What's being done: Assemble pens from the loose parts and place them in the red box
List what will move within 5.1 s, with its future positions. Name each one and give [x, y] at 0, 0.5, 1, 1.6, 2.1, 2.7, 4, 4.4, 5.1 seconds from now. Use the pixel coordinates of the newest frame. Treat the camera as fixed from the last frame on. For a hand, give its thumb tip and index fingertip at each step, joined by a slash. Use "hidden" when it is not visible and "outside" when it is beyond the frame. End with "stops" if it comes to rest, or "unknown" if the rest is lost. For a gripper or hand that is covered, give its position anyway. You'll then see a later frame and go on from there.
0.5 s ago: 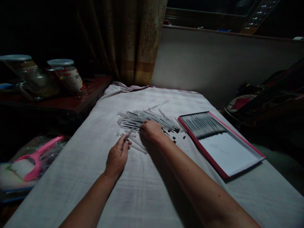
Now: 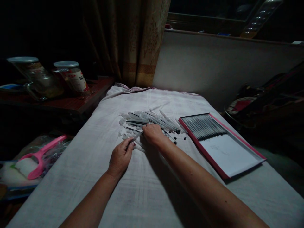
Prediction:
translucent pen barrel: [133, 140] [133, 139] [132, 140] [128, 137] [114, 131] [123, 134] [136, 141] [140, 145] [145, 147]
small black end plug: hidden hidden hidden hidden hidden hidden [168, 143] [165, 142] [157, 147]
left hand: [133, 143]/[134, 139] [132, 143]/[135, 138] [132, 143]/[134, 138] [129, 141]/[130, 136] [116, 135]/[115, 131] [122, 138]/[125, 133] [135, 145]/[136, 140] [137, 149]/[141, 143] [141, 152]/[145, 147]
right hand: [145, 130]/[144, 131] [165, 132]/[164, 133] [171, 129]/[171, 131] [147, 142]/[144, 137] [142, 140]/[138, 138] [128, 136]/[128, 136] [170, 145]/[169, 144] [165, 146]/[162, 141] [158, 147]/[156, 144]

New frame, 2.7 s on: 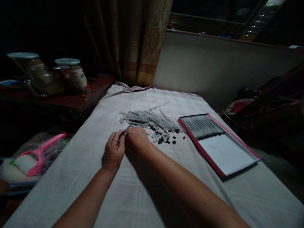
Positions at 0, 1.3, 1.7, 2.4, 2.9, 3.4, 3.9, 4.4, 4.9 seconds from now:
translucent pen barrel: [123, 132] [137, 140] [140, 143] [145, 146] [145, 147] [146, 147] [146, 148] [147, 149] [148, 150]
small black end plug: hidden [168, 142] [165, 140] [157, 145] [156, 146] [156, 146] [155, 148] hidden hidden
left hand: [123, 136]/[126, 131] [135, 144]/[136, 139] [138, 147]/[142, 142] [141, 150]/[145, 145] [141, 150]/[146, 145] [142, 150]/[146, 146] [143, 152]/[147, 147] [144, 153]/[148, 150] [144, 153]/[150, 149]
right hand: [129, 135]/[128, 135] [170, 144]/[169, 143] [165, 144]/[161, 140] [158, 146]/[156, 143] [156, 147]/[156, 146] [157, 148]/[155, 146] [157, 149]/[153, 148] [158, 148]/[154, 150] [158, 148]/[155, 154]

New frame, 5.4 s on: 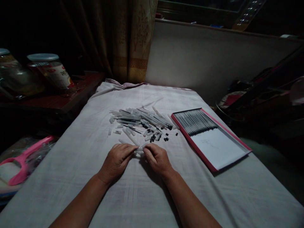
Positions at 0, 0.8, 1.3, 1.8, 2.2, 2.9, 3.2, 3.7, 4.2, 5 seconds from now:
translucent pen barrel: [138, 149] [126, 139] [136, 146] [136, 147] [138, 151] [145, 144] [149, 142] [180, 122] [180, 123] hidden
left hand: [134, 153]/[139, 148] [127, 142]/[130, 143] [133, 153]/[136, 147] [133, 152]/[136, 148] [134, 155]/[137, 152] [134, 151]/[136, 148] [135, 152]/[138, 149] [131, 147]/[131, 154] [131, 146]/[132, 153] [129, 145]/[130, 153]
right hand: [146, 149]/[142, 152] [147, 148]/[143, 142] [150, 146]/[147, 144] [152, 147]/[147, 145] [148, 150]/[143, 150] [154, 141]/[154, 141] [151, 139]/[149, 138] [182, 122]/[182, 121] [180, 121]/[179, 121] [139, 133]/[140, 133]

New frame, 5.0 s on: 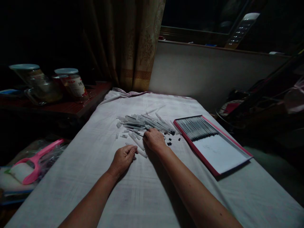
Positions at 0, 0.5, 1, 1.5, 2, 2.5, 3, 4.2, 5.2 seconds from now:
translucent pen barrel: hidden hidden hidden [130, 141] [130, 141] [130, 142] [131, 142] [131, 141] [137, 144]
left hand: [137, 147]/[137, 155] [137, 147]/[137, 155] [134, 146]/[134, 138] [130, 144]/[131, 140] [130, 144]/[131, 140] [130, 144]/[131, 141] [129, 145]/[132, 141] [129, 144]/[131, 140] [135, 149]/[139, 143]
right hand: [144, 137]/[145, 137] [145, 126]/[145, 124] [147, 137]/[145, 137] [147, 138]/[147, 138] [148, 138]/[147, 139] [149, 138]/[149, 139] [160, 126]/[160, 128] [150, 138]/[150, 139] [150, 141]/[148, 141]

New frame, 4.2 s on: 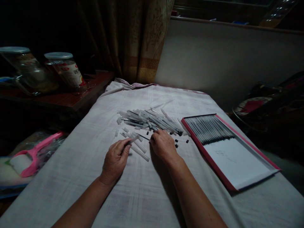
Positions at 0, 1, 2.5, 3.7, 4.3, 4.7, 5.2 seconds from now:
translucent pen barrel: [131, 142] [138, 146] [142, 150] stops
small black end plug: hidden [153, 142] [152, 147] stops
left hand: [129, 145]/[131, 140] [135, 151]/[140, 145] [139, 155]/[143, 150] stops
right hand: [153, 138]/[153, 139] [153, 144]/[151, 142] [152, 149]/[149, 146] [152, 150]/[150, 150] [152, 150]/[149, 147] [151, 151]/[149, 148] [151, 150]/[150, 150]

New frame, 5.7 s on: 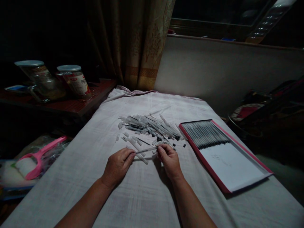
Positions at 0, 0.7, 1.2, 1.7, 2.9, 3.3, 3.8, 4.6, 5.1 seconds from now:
translucent pen barrel: [145, 150] [161, 149] [165, 149] [162, 148] [152, 157] [150, 157] [151, 156] [149, 157] [147, 157]
translucent pen cap: hidden hidden hidden [137, 138] [140, 154] [139, 154] [140, 153] hidden hidden
left hand: [134, 154]/[136, 154] [134, 148]/[135, 147] [141, 139]/[140, 141] [138, 142]/[138, 136] [145, 156]/[143, 153] [144, 155]/[142, 152] [145, 153]/[143, 151] [139, 149]/[138, 159] [136, 149]/[135, 159]
right hand: [158, 146]/[157, 148] [172, 148]/[172, 150] [176, 148]/[175, 150] [172, 152]/[170, 150] [162, 163]/[158, 160] [161, 162]/[155, 160] [161, 161]/[156, 159] [160, 162]/[156, 160] [157, 163]/[152, 161]

